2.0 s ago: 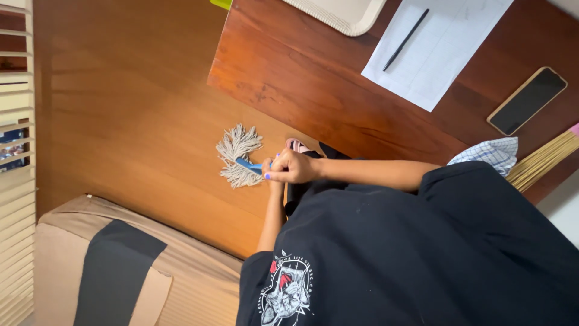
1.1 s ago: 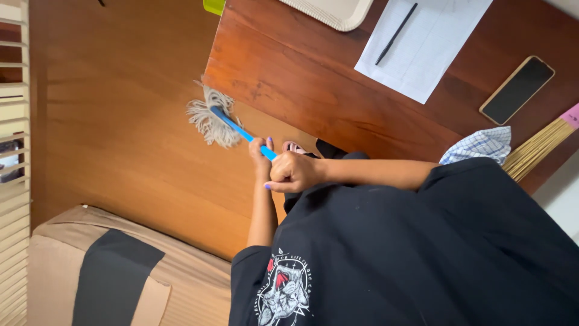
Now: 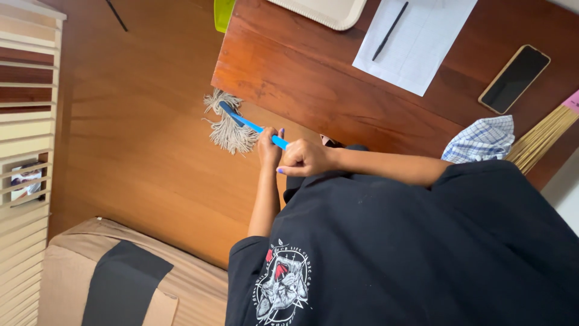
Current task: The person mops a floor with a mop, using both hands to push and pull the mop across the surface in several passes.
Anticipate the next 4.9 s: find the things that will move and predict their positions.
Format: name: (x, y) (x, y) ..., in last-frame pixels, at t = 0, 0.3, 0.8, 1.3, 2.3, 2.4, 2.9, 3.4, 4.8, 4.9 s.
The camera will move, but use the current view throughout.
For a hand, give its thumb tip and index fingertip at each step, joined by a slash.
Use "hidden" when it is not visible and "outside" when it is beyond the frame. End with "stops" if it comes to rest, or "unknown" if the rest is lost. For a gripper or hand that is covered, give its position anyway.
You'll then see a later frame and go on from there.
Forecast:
string mop with blue handle: (248, 123) (246, 127) (241, 123) (229, 136) (176, 236) (174, 237) (190, 213) (172, 180) (196, 253) (201, 266)
left hand: (283, 130)/(275, 137) (287, 140)/(279, 147) (286, 141)/(278, 147) (291, 138)/(284, 143) (220, 196)/(220, 203) (218, 198)/(217, 204) (248, 213)/(251, 214) (245, 204)/(249, 205) (223, 211)/(207, 218) (224, 215)/(210, 222)
right hand: (282, 172)/(303, 167) (290, 188)/(311, 178) (287, 190)/(305, 183) (303, 172)/(295, 163) (210, 222)/(206, 222) (205, 223)/(199, 223) (230, 180)/(232, 176) (204, 151)/(206, 148) (218, 216)/(220, 214) (206, 231)/(209, 230)

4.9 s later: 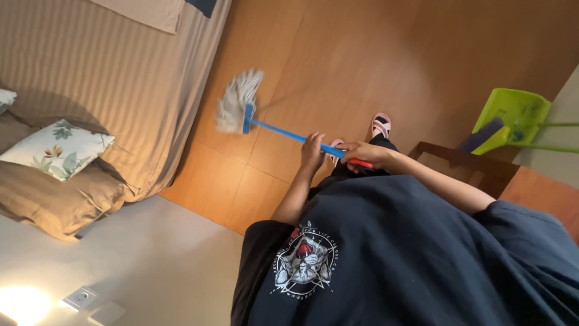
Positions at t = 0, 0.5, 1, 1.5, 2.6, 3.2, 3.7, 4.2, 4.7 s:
string mop with blue handle: (276, 129) (299, 135) (412, 71) (327, 109) (370, 8) (315, 96) (270, 100) outside (220, 69)
left hand: (328, 147)/(320, 131) (347, 129)/(340, 129) (417, 110)/(405, 112) (386, 119)/(378, 124) (400, 40)/(391, 49) (360, 85)/(354, 94) (309, 87)/(306, 98) (294, 25)/(284, 31) (278, 53)/(273, 59)
right hand: (342, 160)/(335, 155) (356, 135)/(366, 149) (378, 142)/(391, 154) (409, 112)/(419, 134) (395, 80)/(416, 78) (383, 74)/(400, 82) (316, 94)/(333, 90) (265, 55)/(280, 51) (254, 4)/(267, 24)

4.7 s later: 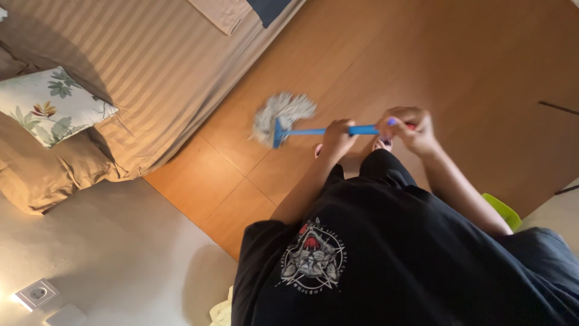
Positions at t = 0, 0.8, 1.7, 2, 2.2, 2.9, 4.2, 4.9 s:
string mop with blue handle: (306, 132) (287, 106) (396, 13) (321, 103) (284, 132) (365, 45) outside outside
left hand: (359, 129)/(351, 132) (326, 100)/(318, 99) (439, 56)/(422, 56) (371, 104)/(361, 110) (335, 127)/(328, 132) (391, 88)/(378, 89) outside (426, 74)/(425, 69)
right hand: (387, 117)/(387, 134) (346, 103)/(351, 106) (478, 34)/(477, 57) (403, 84)/(402, 101) (358, 123)/(358, 133) (388, 114)/(398, 118) outside (431, 77)/(429, 81)

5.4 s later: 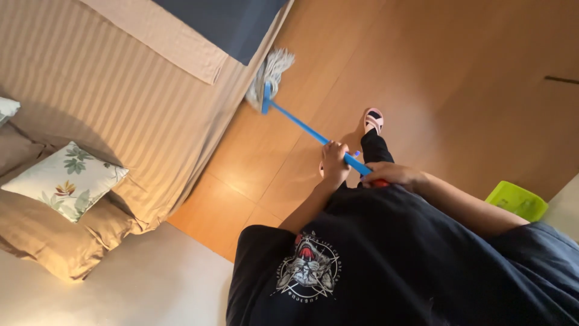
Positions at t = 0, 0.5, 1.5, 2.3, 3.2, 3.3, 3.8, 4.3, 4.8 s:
string mop with blue handle: (294, 120) (292, 166) (480, 100) (467, 118) (468, 100) (497, 94) (539, 93) (406, 90) (362, 136)
left hand: (357, 152)/(348, 152) (341, 184)/(326, 187) (502, 201)/(496, 196) (480, 172)/(470, 173) (519, 193)/(507, 187) (530, 191)/(513, 183) (530, 165)/(513, 163) (474, 170)/(467, 172) (466, 157)/(448, 164)
right hand: (362, 176)/(360, 177) (329, 170)/(318, 157) (452, 144)/(454, 137) (424, 142)/(422, 135) (442, 136)/(440, 131) (460, 131)/(459, 126) (472, 124)/(476, 123) (401, 136)/(400, 132) (382, 158)/(380, 154)

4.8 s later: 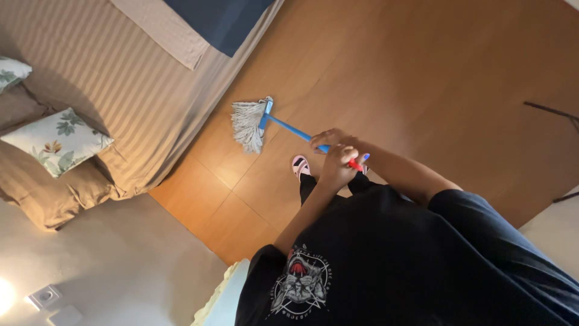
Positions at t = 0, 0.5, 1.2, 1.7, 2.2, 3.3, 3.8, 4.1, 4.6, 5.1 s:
string mop with blue handle: (289, 128) (376, 58) (449, 78) (324, 86) (276, 135) (224, 155) (207, 170) (196, 170) (211, 149) (247, 66)
left hand: (369, 157)/(354, 162) (417, 152)/(404, 150) (411, 154)/(402, 147) (379, 172)/(364, 170) (360, 180)/(346, 159) (278, 142)/(273, 147) (257, 153)/(252, 157) (249, 152)/(243, 158) (261, 138)/(253, 141) (297, 72)/(287, 72)
right hand: (316, 153)/(313, 149) (382, 119)/(378, 115) (406, 110)/(411, 111) (334, 131)/(335, 127) (324, 161)/(320, 154) (244, 162)/(250, 163) (230, 166)/(234, 166) (208, 174)/(205, 171) (235, 142)/(249, 144) (258, 60)/(274, 63)

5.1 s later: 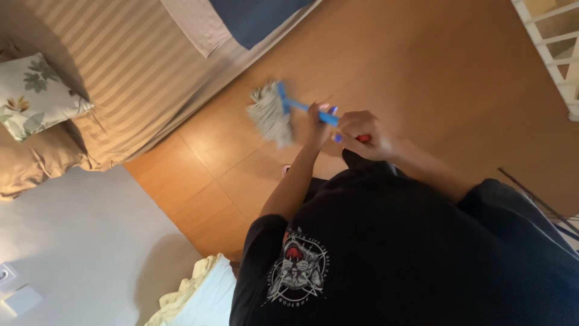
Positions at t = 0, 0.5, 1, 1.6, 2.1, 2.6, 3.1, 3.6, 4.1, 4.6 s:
string mop with blue handle: (298, 105) (406, 26) (306, 85) (182, 202) (207, 183) (166, 209) (199, 222) (197, 227) (208, 220) (155, 197)
left hand: (334, 109)/(325, 106) (409, 76)/(407, 75) (318, 119)/(313, 119) (243, 182)/(232, 183) (242, 186)/(237, 184) (240, 190)/(243, 189) (231, 176)/(235, 174) (230, 169)/(232, 171) (217, 164)/(219, 171) (186, 144)/(190, 150)
right hand: (335, 139)/(348, 144) (380, 104)/(398, 111) (283, 163)/(301, 156) (241, 220)/(243, 215) (270, 143)/(262, 140) (201, 169)/(201, 164) (208, 159)/(208, 160) (215, 169)/(211, 169) (195, 177)/(195, 184) (151, 201)/(152, 186)

